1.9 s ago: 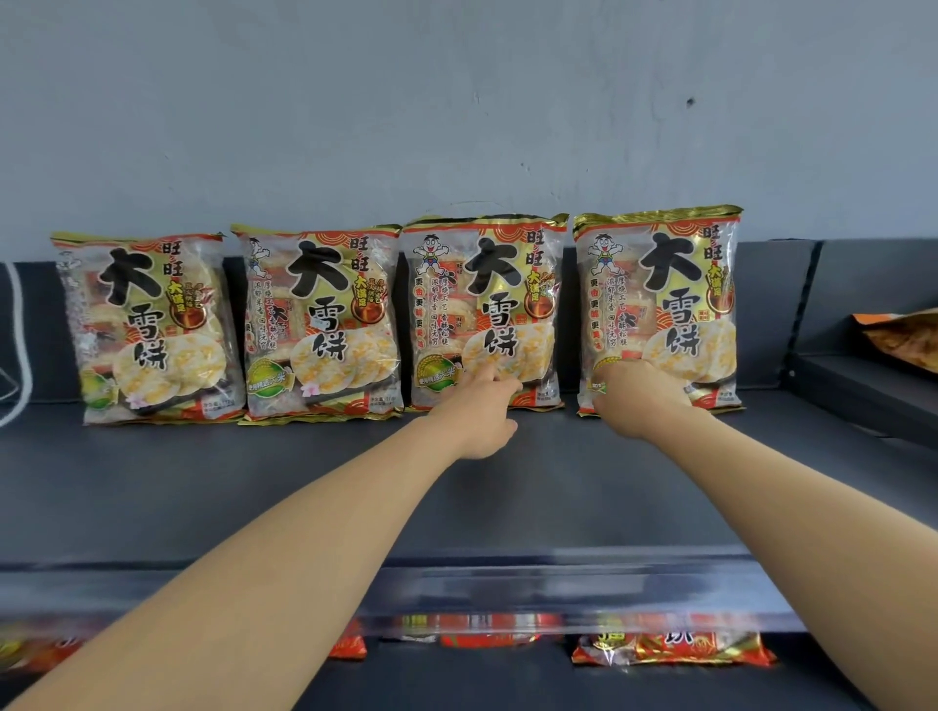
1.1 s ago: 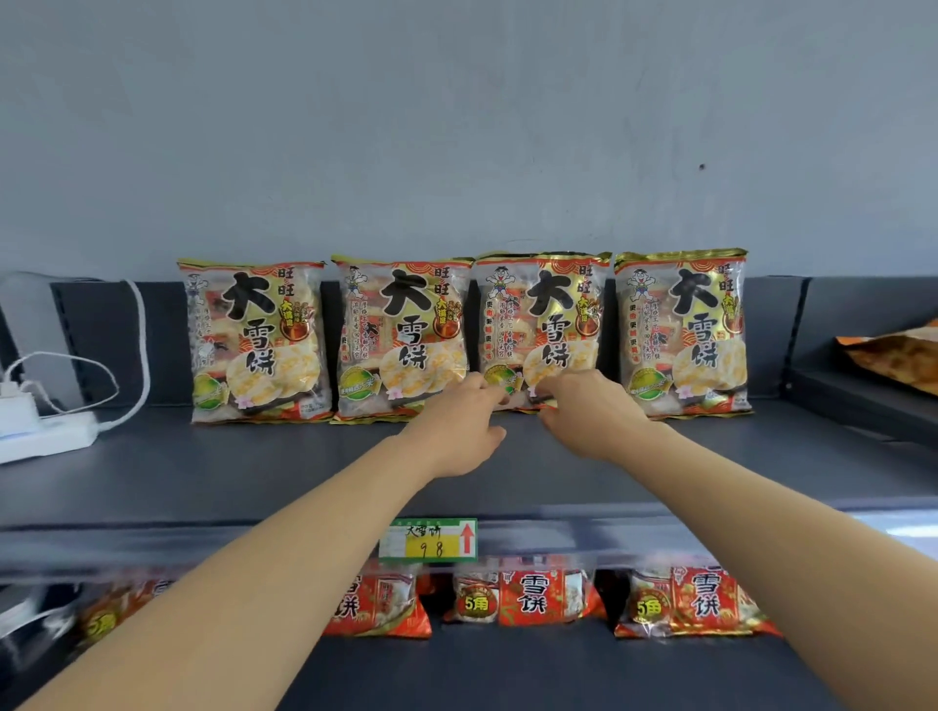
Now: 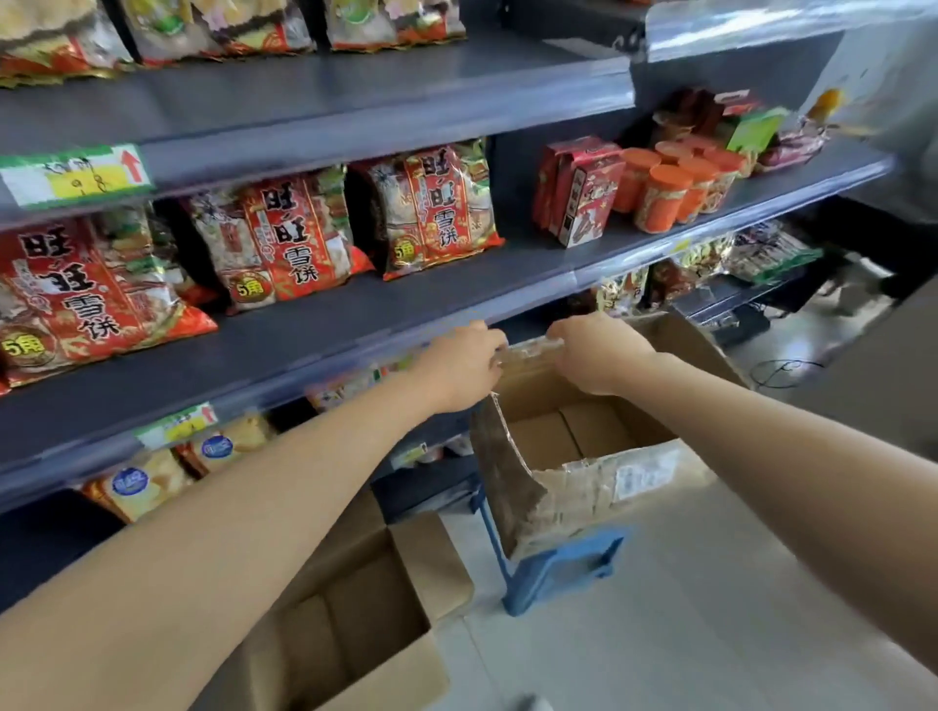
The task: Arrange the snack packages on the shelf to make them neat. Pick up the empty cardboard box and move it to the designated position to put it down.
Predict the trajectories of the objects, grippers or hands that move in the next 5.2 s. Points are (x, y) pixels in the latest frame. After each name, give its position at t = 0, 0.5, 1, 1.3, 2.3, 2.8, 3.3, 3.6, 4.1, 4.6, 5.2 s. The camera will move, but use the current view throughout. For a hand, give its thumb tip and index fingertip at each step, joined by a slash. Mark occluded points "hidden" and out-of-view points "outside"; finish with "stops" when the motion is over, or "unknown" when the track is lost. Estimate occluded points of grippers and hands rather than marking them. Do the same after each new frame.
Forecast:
worn taped cardboard box: (594, 432) (613, 424) (605, 427) (635, 459) outside outside outside outside hidden hidden hidden
left hand: (500, 361)/(503, 348) (531, 423)/(518, 403) (511, 442)/(510, 400) (534, 421)/(531, 389) outside outside outside outside unknown
right hand: (557, 351)/(553, 345) (621, 431)/(643, 441) (625, 464)/(625, 470) (652, 471)/(656, 482) outside outside unknown

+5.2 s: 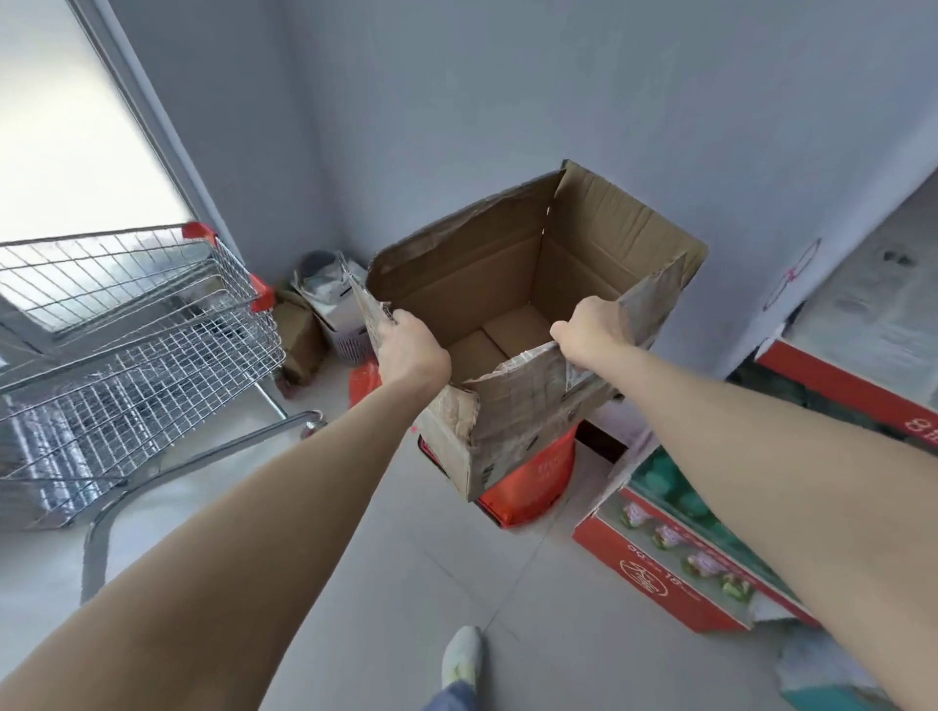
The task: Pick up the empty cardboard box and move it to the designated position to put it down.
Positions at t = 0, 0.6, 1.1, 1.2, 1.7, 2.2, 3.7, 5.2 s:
worn taped cardboard box: (520, 334) (525, 338) (526, 338) (523, 356) stops
left hand: (420, 353)/(401, 326) (465, 349)/(447, 327) (475, 339)/(464, 320) (473, 325)/(469, 309) (412, 316)/(421, 310) outside unknown
right hand: (567, 323)/(577, 339) (573, 324)/(572, 336) (555, 313)/(561, 306) (544, 301)/(546, 294) (484, 310)/(471, 300) outside unknown

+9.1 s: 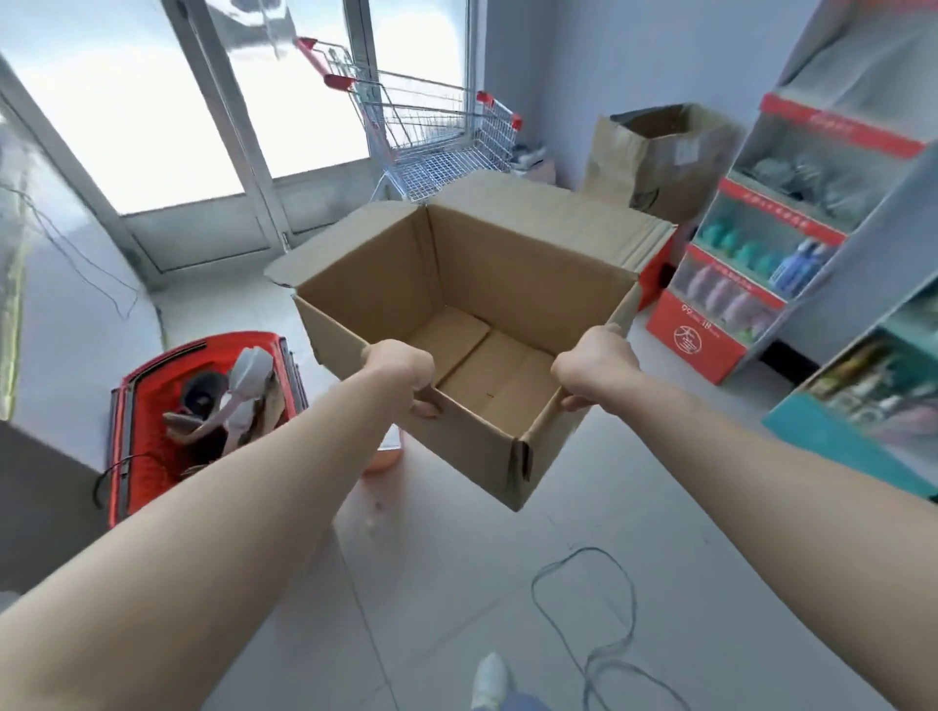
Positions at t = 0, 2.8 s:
plain brown cardboard box with open flaps: (472, 337) (543, 260)
left hand: (431, 373)/(436, 366) (525, 277)/(516, 275)
right hand: (576, 356)/(594, 345) (566, 282)/(574, 281)

